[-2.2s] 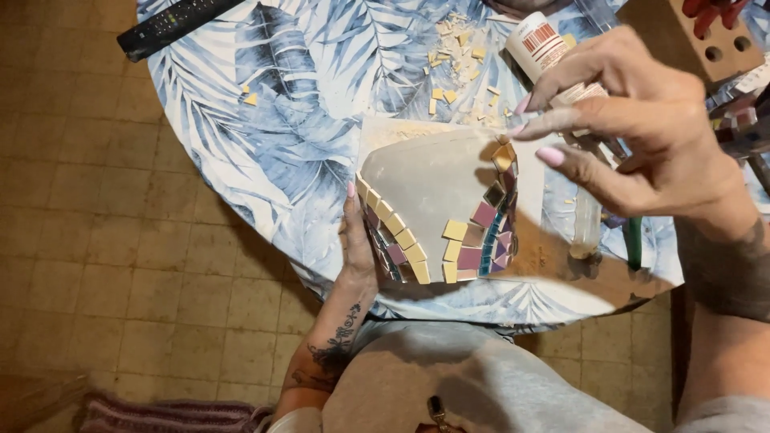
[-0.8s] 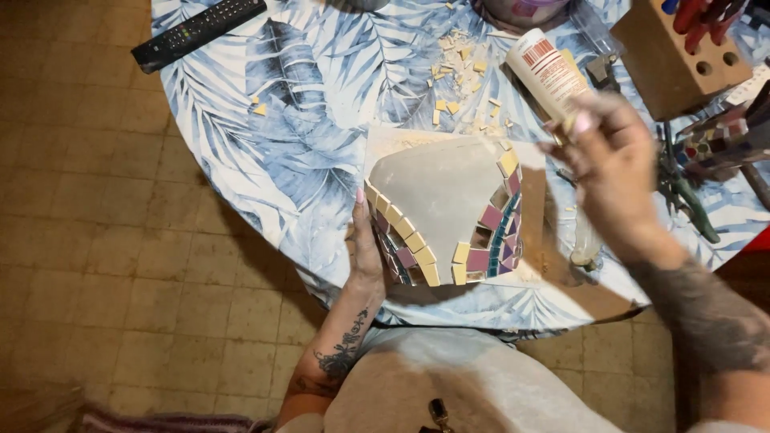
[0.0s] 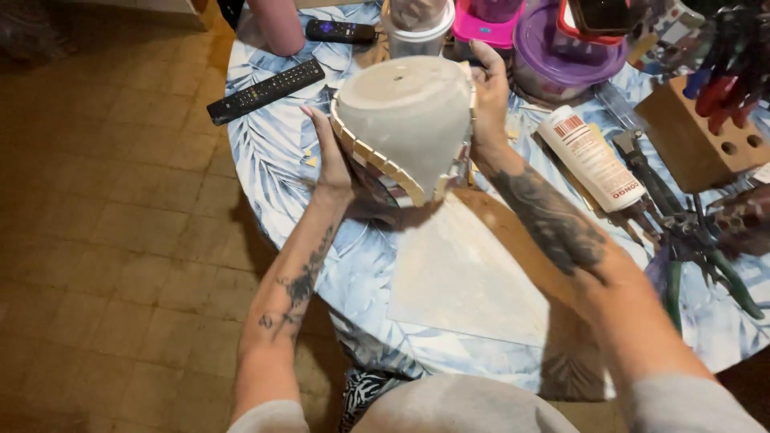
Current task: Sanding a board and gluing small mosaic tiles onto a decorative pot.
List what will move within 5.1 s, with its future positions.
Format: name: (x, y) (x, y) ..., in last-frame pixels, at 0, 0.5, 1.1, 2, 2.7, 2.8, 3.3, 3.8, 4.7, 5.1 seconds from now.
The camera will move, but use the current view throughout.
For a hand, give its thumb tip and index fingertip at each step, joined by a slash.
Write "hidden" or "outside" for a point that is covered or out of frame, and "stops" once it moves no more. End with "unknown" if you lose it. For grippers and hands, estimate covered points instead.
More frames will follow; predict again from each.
grey pot with mosaic tiles: (403, 130) (382, 114) (380, 130) stops
small yellow mosaic tile: (490, 107) (439, 66) (473, 118) (526, 303) (518, 309) (517, 307) hidden hidden hidden hidden
left hand: (305, 115)/(363, 87) (298, 97)/(331, 73) (306, 124)/(287, 90) (521, 310)/(528, 295) (517, 315)/(525, 288) (518, 321)/(519, 287) (503, 343)/(509, 312) stops
right hand: (468, 72)/(475, 49) (445, 62)/(448, 46) (476, 118)/(472, 111) (536, 289)/(528, 291) (517, 306)/(513, 327) (520, 302)/(520, 323) (535, 309)/(543, 311) (525, 303)/(532, 300) (530, 309)/(537, 310) (489, 268)/(495, 269)

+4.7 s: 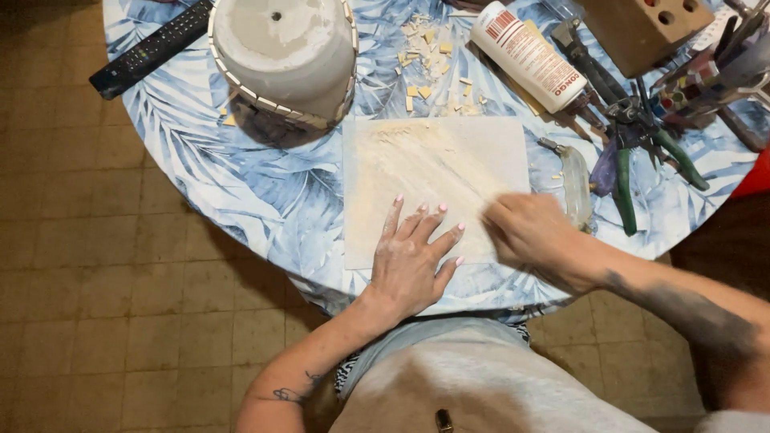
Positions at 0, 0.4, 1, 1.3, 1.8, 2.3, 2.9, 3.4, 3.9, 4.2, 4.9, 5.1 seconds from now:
small yellow mosaic tile: hidden hidden hidden hidden hidden hidden (515, 223) (511, 224) (507, 225) (504, 226) (490, 207) hidden
left hand: (459, 260)/(462, 232) (459, 263)/(460, 234) (462, 266)/(463, 235) (463, 264)/(466, 234) (460, 264)/(462, 235) (461, 264)/(463, 234) (467, 266)/(466, 235) (465, 265)/(467, 234) (461, 266)/(463, 234) (484, 249)/(492, 205) (491, 221)/(494, 192) (481, 233)/(480, 195)
right hand: (486, 223)/(493, 222) (438, 190)/(446, 190) (404, 162)/(413, 163) (506, 238)/(515, 236) (467, 213)/(474, 212) (393, 156)/(403, 156) (524, 218)/(530, 244) (498, 223)/(507, 226) (479, 222)/(482, 218) (512, 223)/(515, 237) (498, 196)/(512, 228) (500, 204)/(507, 217)

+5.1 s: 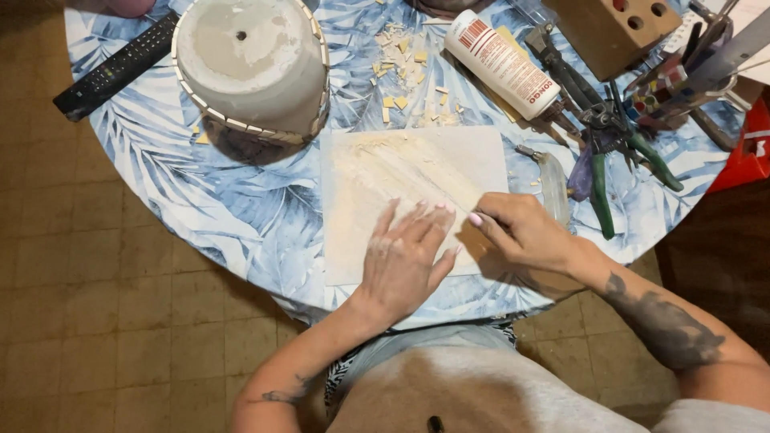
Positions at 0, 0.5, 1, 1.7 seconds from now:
left hand: (457, 249)/(454, 211) (434, 264)/(439, 233) stops
right hand: (475, 218)/(483, 230) (385, 169)/(395, 169) (460, 228)/(470, 228) (441, 213)/(449, 211)

